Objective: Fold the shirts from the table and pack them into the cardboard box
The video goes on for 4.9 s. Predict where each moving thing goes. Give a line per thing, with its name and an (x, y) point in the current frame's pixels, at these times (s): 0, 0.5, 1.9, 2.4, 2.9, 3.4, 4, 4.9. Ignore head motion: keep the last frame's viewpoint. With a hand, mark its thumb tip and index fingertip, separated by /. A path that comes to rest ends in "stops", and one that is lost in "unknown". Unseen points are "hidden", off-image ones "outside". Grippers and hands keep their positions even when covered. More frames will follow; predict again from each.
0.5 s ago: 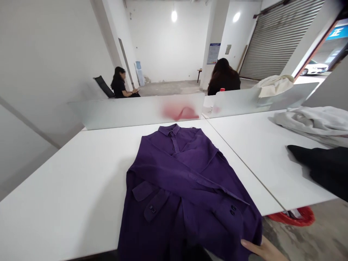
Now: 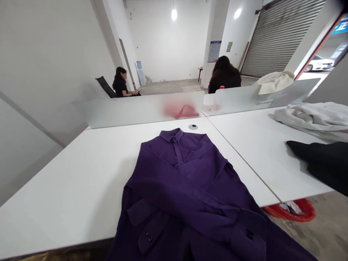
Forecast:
purple collared shirt: (180, 178) (178, 166) (178, 176) (178, 176) (183, 174) (158, 180) (153, 185) outside

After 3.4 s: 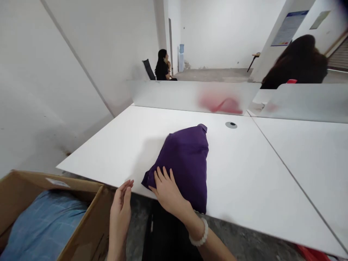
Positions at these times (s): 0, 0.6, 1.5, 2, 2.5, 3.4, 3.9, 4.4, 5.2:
purple collared shirt: (184, 165) (180, 168) (152, 217) (37, 241) outside (18, 224) hidden hidden hidden
black jacket with gold buttons: outside outside outside outside outside outside outside outside (216, 178)
left hand: (129, 187)/(129, 182) (155, 173)/(149, 167) (115, 231)/(120, 221) unknown
right hand: (149, 186)/(153, 169) (199, 186)/(197, 174) (179, 186)/(179, 167) (62, 175)/(66, 158) unknown

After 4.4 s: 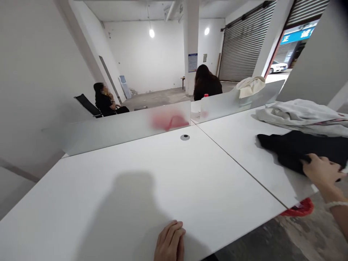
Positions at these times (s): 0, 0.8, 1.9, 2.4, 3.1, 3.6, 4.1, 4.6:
black jacket with gold buttons: (306, 150) (184, 208) (194, 192) (191, 197) (188, 204) (189, 194) (178, 173) (171, 177)
left hand: (179, 237)/(185, 232) (161, 239)/(162, 225) (180, 225)/(178, 207) unknown
right hand: (301, 159)/(299, 156) (209, 170)/(203, 164) (278, 180)/(273, 176) (219, 210)/(211, 194) (192, 193)/(183, 177) (236, 158)/(234, 158) outside (214, 204)/(208, 196)

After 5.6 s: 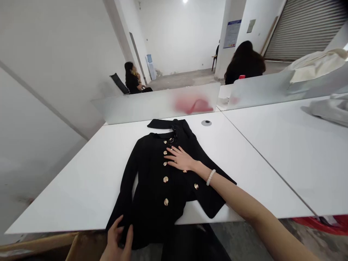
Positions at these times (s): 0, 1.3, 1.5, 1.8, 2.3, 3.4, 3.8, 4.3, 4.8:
black jacket with gold buttons: (166, 178) (189, 179) (191, 180) (192, 181) (181, 185) (179, 181) (182, 181) stops
right hand: (168, 164)/(165, 158) (233, 136)/(226, 130) (235, 144)/(229, 139) (238, 156)/(236, 158) (260, 158)/(258, 158) outside/(328, 189) outside (280, 163)/(275, 156) (185, 146)/(183, 138)

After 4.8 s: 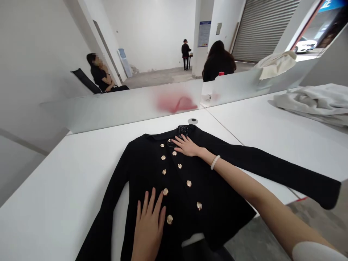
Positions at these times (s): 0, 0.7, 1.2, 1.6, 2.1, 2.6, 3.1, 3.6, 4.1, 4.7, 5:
black jacket with gold buttons: (176, 184) (177, 180) (178, 178) (178, 177) (178, 178) (176, 182) (178, 183) (178, 185) stops
right hand: (175, 150)/(172, 140) (158, 145)/(159, 141) (161, 135)/(159, 136) (167, 141)/(167, 139) (167, 135)/(166, 136) (168, 138)/(167, 139) (167, 137)/(167, 138) (161, 141)/(164, 140) (160, 144)/(161, 139) (159, 143)/(161, 137) (161, 142)/(164, 137)

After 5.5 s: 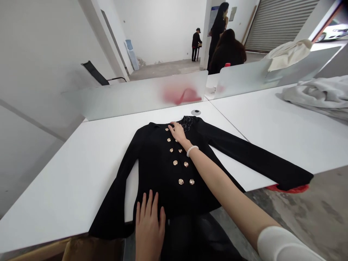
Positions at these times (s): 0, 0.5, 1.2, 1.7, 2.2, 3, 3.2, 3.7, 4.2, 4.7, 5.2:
left hand: (162, 209)/(161, 192) (198, 202)/(197, 204) (198, 206)/(198, 189) (140, 220)/(132, 212) (99, 241)/(91, 238) unknown
right hand: (170, 127)/(171, 124) (175, 130)/(173, 129) (174, 128)/(171, 128) (165, 134)/(163, 131) (166, 134)/(163, 133) (167, 134)/(163, 133) (174, 133)/(168, 132) (180, 206)/(172, 177) (216, 163)/(212, 166) (225, 169)/(232, 155) (235, 189)/(231, 175)

